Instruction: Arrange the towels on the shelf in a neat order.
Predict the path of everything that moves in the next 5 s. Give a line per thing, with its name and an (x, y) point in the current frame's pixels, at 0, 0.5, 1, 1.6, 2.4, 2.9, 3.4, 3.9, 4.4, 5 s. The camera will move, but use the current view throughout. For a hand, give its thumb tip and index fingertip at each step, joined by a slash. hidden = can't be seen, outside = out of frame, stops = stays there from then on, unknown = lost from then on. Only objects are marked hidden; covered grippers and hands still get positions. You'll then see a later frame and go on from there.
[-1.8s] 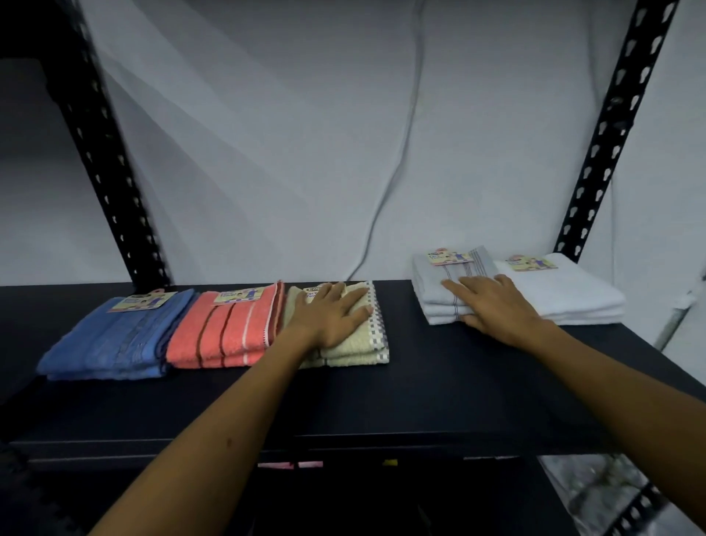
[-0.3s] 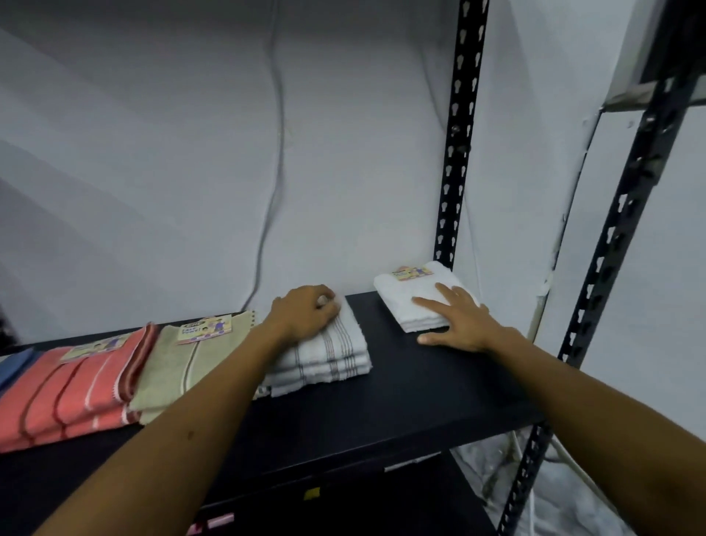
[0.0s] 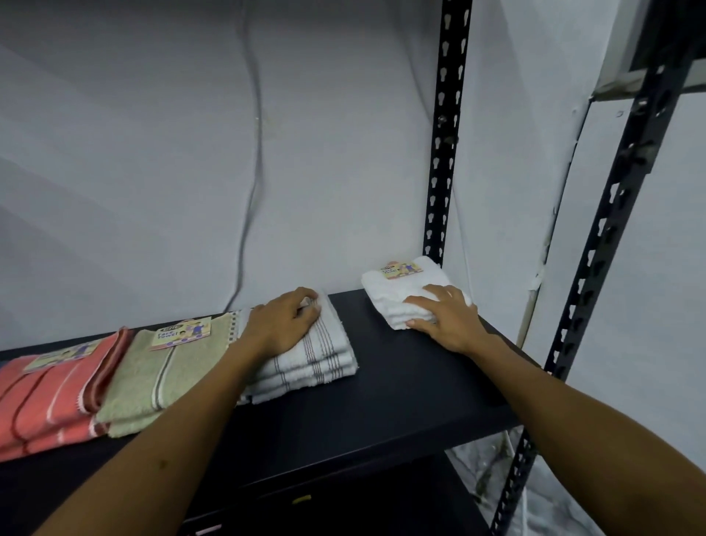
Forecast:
white towel: (411, 292) (402, 312) (394, 331) (388, 323) (394, 329) (400, 325) stops
left hand: (317, 301)/(316, 295) (316, 304)/(314, 297) (315, 309)/(316, 299) (316, 310)/(316, 299) (316, 310)/(316, 299) (330, 323)/(318, 297) (273, 316)/(276, 293) (278, 373)/(272, 321) (274, 351)/(258, 316) (151, 423)/(153, 383)
right hand: (409, 319)/(405, 300) (400, 343)/(395, 322) (382, 367)/(377, 331) (371, 295)/(375, 287) (351, 332)/(359, 299) (353, 334)/(356, 305) (334, 294)/(335, 273) (300, 353)/(294, 329) (280, 326)/(280, 299) (214, 389)/(212, 365)

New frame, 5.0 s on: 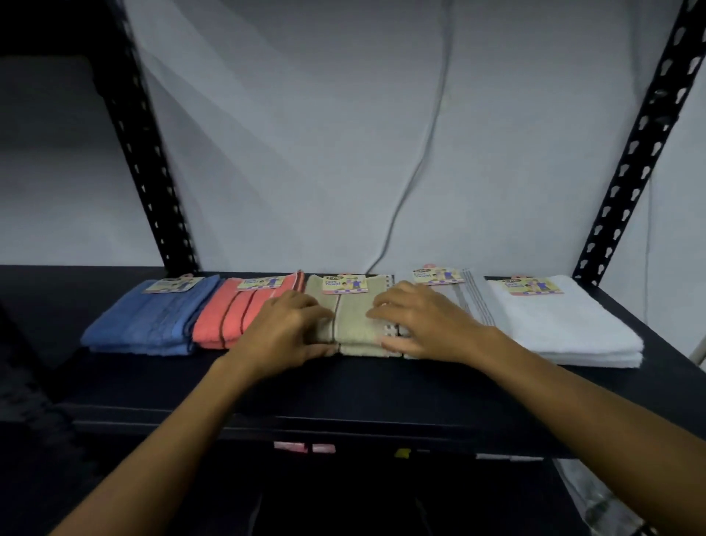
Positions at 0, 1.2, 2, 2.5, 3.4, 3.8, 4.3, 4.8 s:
blue towel: (151, 316) (151, 316) (151, 316) (151, 316) (151, 316) (174, 317) (172, 314) (167, 309)
left hand: (330, 351)/(328, 319) (336, 310)/(324, 287) (206, 335)/(216, 314) (209, 339)/(221, 308) (237, 276)/(245, 270) (120, 349)/(153, 302) (117, 343)/(134, 317) (182, 314)/(182, 293)
right hand: (379, 337)/(374, 317) (347, 310)/(369, 279) (269, 321)/(259, 309) (247, 342)/(249, 322) (255, 307)/(279, 279) (163, 342)/(169, 316) (179, 359)/(171, 344) (200, 310)/(221, 281)

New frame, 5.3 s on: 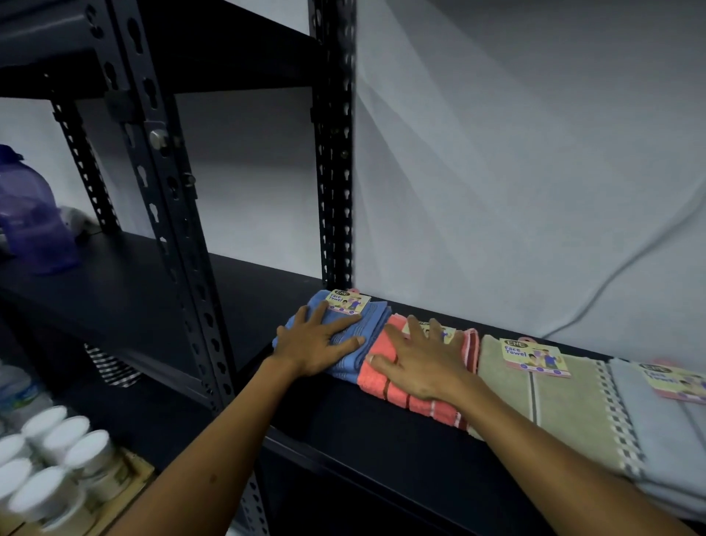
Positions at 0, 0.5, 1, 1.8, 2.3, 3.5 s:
left hand: (362, 340)/(359, 315) (375, 311)/(374, 290) (371, 315)/(374, 298) (463, 353)/(469, 333) (584, 410)/(577, 370) outside
right hand: (370, 357)/(387, 321) (389, 345)/(401, 307) (393, 352)/(407, 321) (522, 409)/(513, 355) (664, 444)/(654, 392) outside

